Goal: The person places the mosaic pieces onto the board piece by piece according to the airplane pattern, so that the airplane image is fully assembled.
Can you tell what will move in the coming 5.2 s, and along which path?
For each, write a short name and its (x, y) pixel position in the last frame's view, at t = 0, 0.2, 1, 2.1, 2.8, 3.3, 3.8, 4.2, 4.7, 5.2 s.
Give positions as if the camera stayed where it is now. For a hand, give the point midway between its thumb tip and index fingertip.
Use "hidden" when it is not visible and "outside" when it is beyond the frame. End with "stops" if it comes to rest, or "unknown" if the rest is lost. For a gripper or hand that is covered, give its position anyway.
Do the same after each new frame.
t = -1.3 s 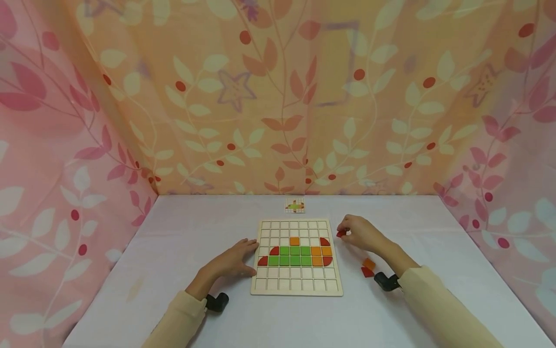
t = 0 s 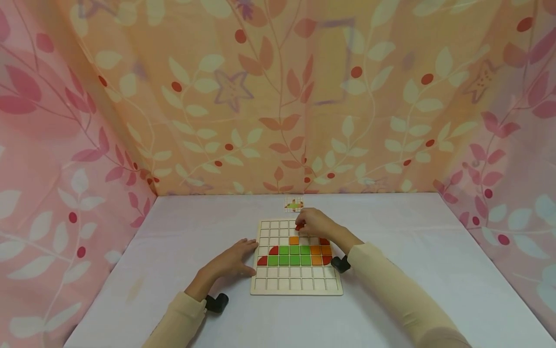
right hand: (297, 231) (294, 232) (290, 236) (329, 234) (361, 259) (366, 268) (367, 271) (366, 272) (366, 270) (358, 263)

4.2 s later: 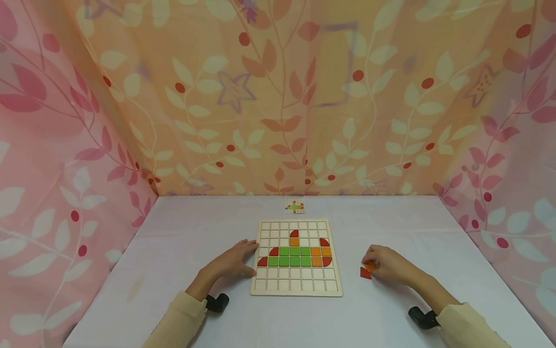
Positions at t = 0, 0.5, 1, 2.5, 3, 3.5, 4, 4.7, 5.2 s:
orange square mosaic piece: (370, 266) (370, 266) (364, 260) (316, 258) (301, 264) (296, 267) stops
right hand: (366, 273) (366, 271) (358, 264) (309, 263) (294, 271) (289, 274) stops

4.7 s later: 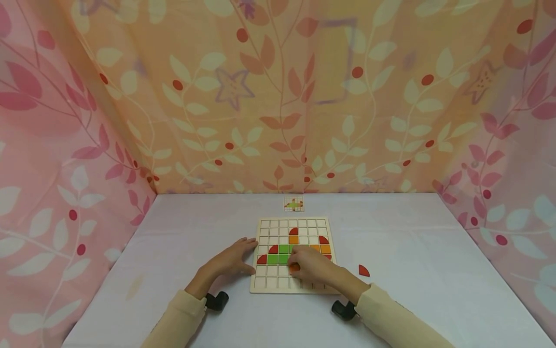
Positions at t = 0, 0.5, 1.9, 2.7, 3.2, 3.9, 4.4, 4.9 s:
right hand: (288, 273) (288, 274) (348, 266) (362, 272) (362, 273) (361, 279) (361, 279) (350, 274)

